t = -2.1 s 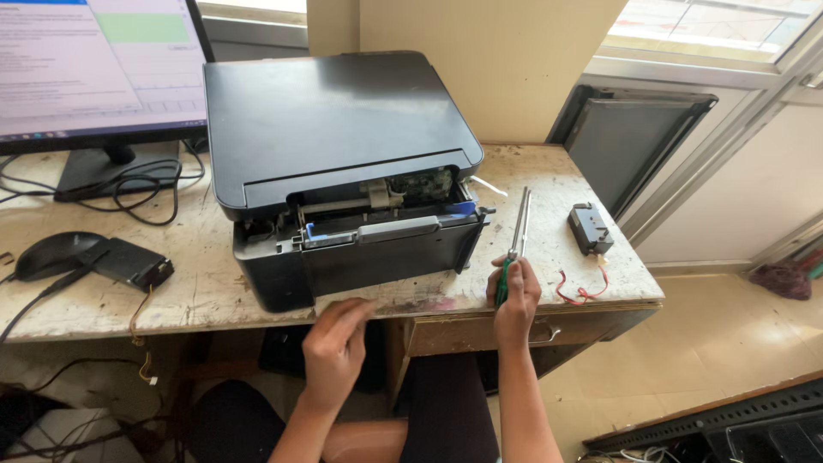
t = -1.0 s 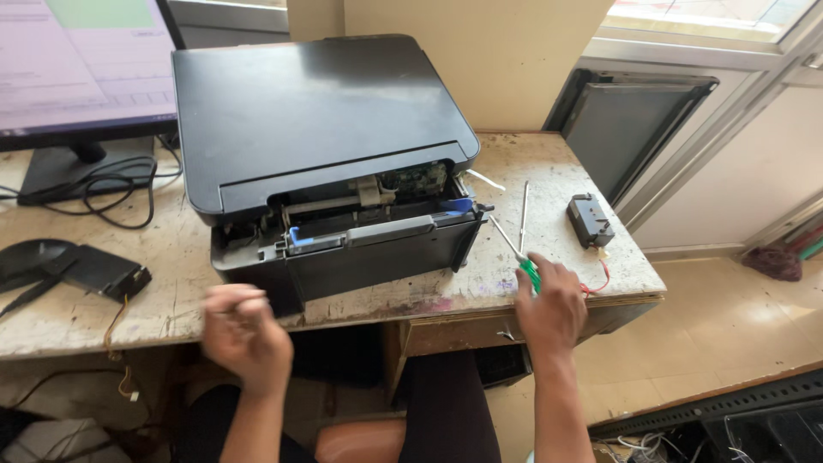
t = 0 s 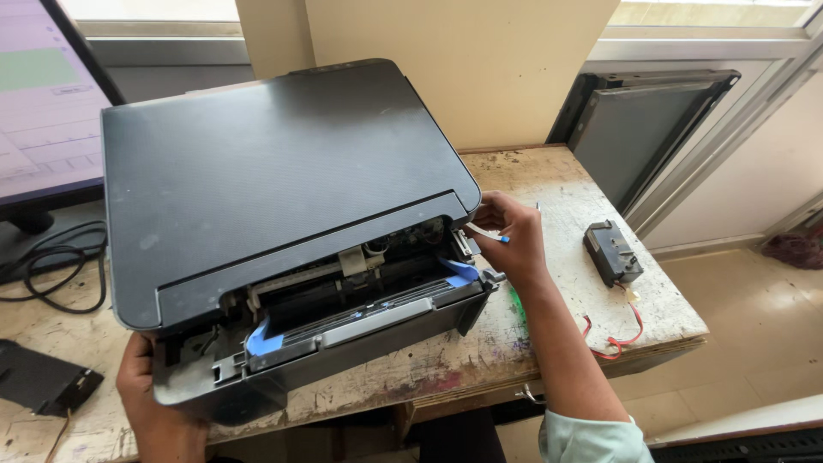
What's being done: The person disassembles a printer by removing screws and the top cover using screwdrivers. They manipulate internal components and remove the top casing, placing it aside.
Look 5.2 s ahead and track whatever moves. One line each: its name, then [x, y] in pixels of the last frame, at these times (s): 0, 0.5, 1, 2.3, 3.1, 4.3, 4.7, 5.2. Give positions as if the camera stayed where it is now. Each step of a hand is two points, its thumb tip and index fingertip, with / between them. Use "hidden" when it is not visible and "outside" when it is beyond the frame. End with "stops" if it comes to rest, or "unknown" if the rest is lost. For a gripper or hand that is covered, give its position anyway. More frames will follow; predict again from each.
green-handled screwdriver: [516, 301] [516, 301] [516, 301] [516, 301] [516, 301] [539, 454] [538, 458] [567, 458]
left hand: [188, 334]/[181, 314] [191, 331]/[185, 310] [204, 331]/[191, 315] [176, 331]/[177, 310] [155, 331]/[149, 337] [431, 396]/[447, 384] [424, 390]/[442, 379] [441, 395]/[462, 377]
right hand: [465, 227]/[467, 203] [462, 224]/[471, 207] [462, 224]/[470, 210] [466, 227]/[471, 203] [474, 232]/[481, 198] [538, 462]/[551, 439] outside/[555, 446] outside

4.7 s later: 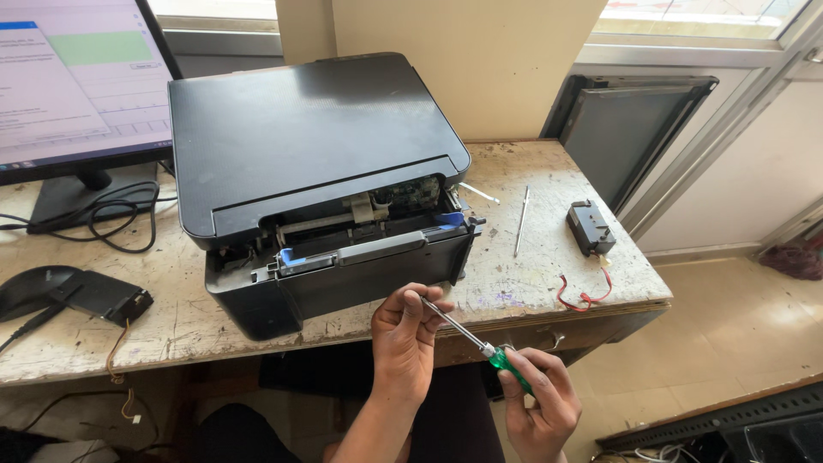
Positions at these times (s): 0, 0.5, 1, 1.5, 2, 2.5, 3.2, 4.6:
green-handled screwdriver: [500, 360] [524, 362] [529, 328] [455, 253] [432, 239] [421, 232] [415, 229] [412, 235]
left hand: [410, 296]/[426, 292] [423, 299]/[442, 292] [396, 325]/[403, 316] [147, 226]/[157, 234] [178, 223]/[180, 233] [179, 224]/[181, 234] [177, 223]/[181, 234] [188, 227]/[186, 237]
right hand: [502, 367]/[514, 351] [527, 374]/[564, 380] [531, 343]/[562, 353] [462, 261]/[477, 271] [443, 248]/[454, 254] [434, 243]/[443, 248] [429, 240]/[438, 248] [432, 245]/[473, 223]

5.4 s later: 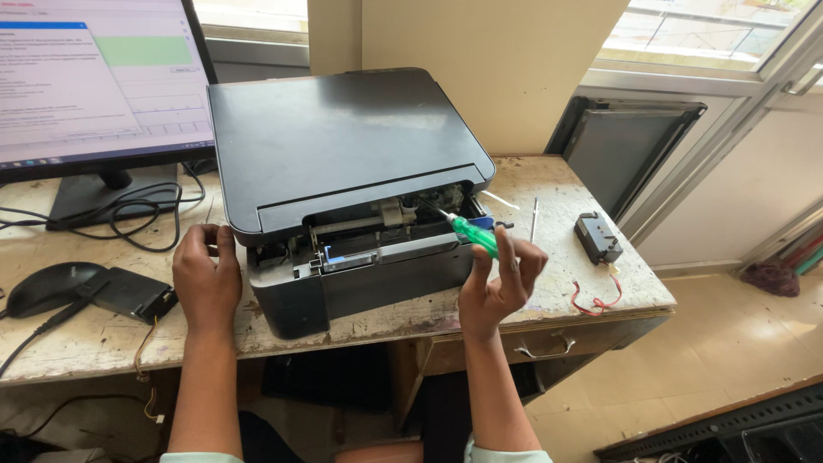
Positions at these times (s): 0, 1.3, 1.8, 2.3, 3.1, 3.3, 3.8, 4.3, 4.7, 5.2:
right hand: [480, 244]/[497, 223] [486, 250]/[517, 221] [477, 246]/[503, 224] [474, 249]/[490, 233] [482, 251]/[502, 226] [488, 247]/[516, 218] [482, 248]/[501, 227] [481, 246]/[501, 228] [473, 250]/[488, 235] [487, 260]/[509, 232]

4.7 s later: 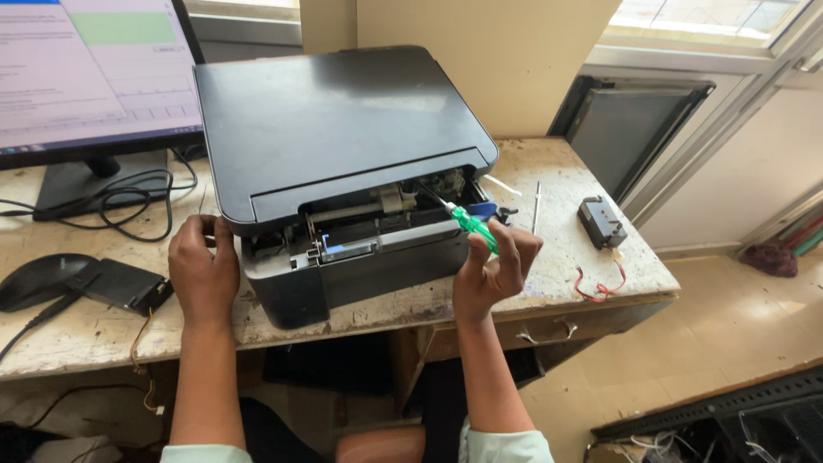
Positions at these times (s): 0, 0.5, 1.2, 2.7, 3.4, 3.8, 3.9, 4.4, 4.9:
green-handled screwdriver: [467, 221] [472, 221] [475, 225] [468, 227] [460, 221] [528, 240] [533, 249] [514, 269] [505, 261]
left hand: [223, 217]/[219, 231] [225, 216]/[221, 228] [226, 221]/[224, 234] [230, 222]/[226, 233] [223, 231]/[217, 242] [218, 228]/[212, 240] [222, 228]/[215, 238] [193, 235]/[185, 239] [144, 260]/[56, 269]
right hand: [476, 238]/[491, 222] [490, 248]/[513, 219] [489, 250]/[497, 227] [472, 233]/[489, 235] [490, 226]/[489, 233] [550, 249]/[536, 257] [550, 253]/[536, 260] [524, 245]/[518, 259] [511, 231]/[506, 245]

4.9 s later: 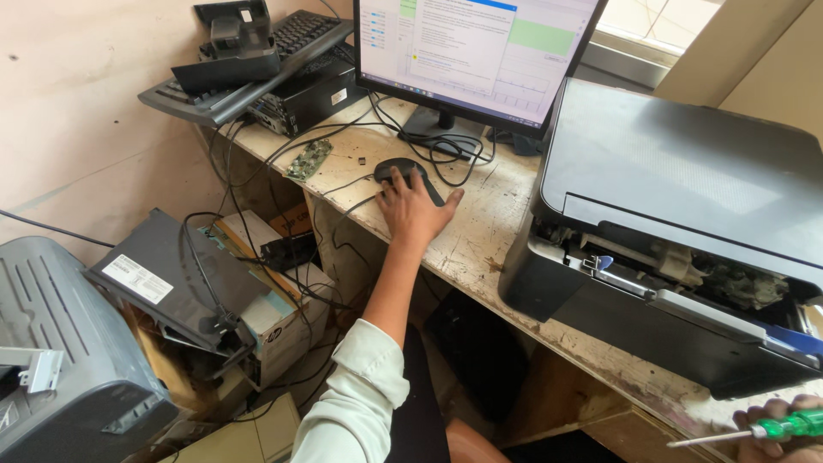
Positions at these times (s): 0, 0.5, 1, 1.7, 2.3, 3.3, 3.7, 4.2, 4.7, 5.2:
green-handled screwdriver: [775, 430] [777, 431] [767, 428] outside outside outside outside outside outside outside
left hand: [457, 192]/[409, 167] [364, 175]/[368, 168] [364, 172]/[364, 169] [411, 178]/[414, 180] [692, 407]/[702, 403] [665, 417]/[712, 423] [686, 425]/[753, 437] [662, 418]/[754, 417] [656, 422]/[756, 432] [639, 425]/[741, 450]
right hand: [815, 406]/[794, 416] outside/[798, 418] outside/[793, 420] outside outside outside outside outside outside outside

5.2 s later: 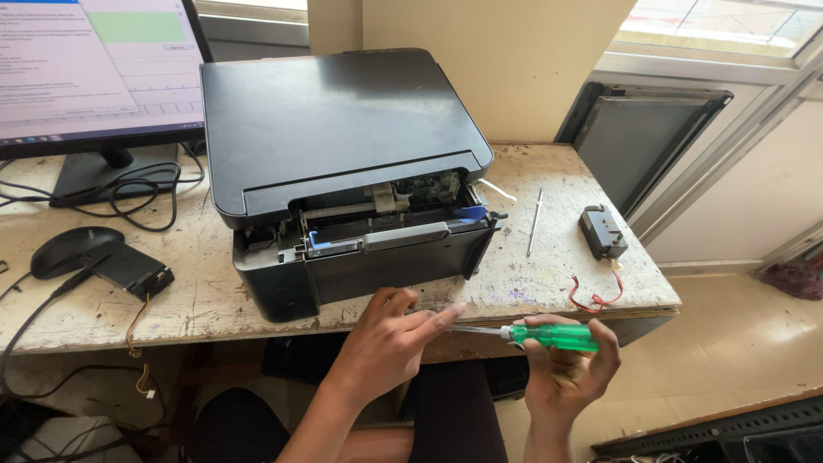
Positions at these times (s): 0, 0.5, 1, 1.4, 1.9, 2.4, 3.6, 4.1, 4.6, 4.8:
green-handled screwdriver: [526, 334] [556, 314] [525, 272] [464, 235] [454, 222] [451, 215] [443, 215] [444, 211] [443, 210] [452, 206]
left hand: [413, 333]/[464, 303] [426, 318]/[407, 278] [179, 231]/[192, 226] [215, 222]/[233, 222] [219, 223]/[234, 222] stops
right hand: [527, 339]/[591, 320] [560, 320]/[628, 315] [519, 277]/[568, 301] [457, 239]/[484, 258] [450, 224]/[469, 236] [447, 217]/[464, 230] [454, 233]/[475, 206] [453, 219]/[464, 204] [447, 220]/[460, 203] [459, 218]/[473, 204]

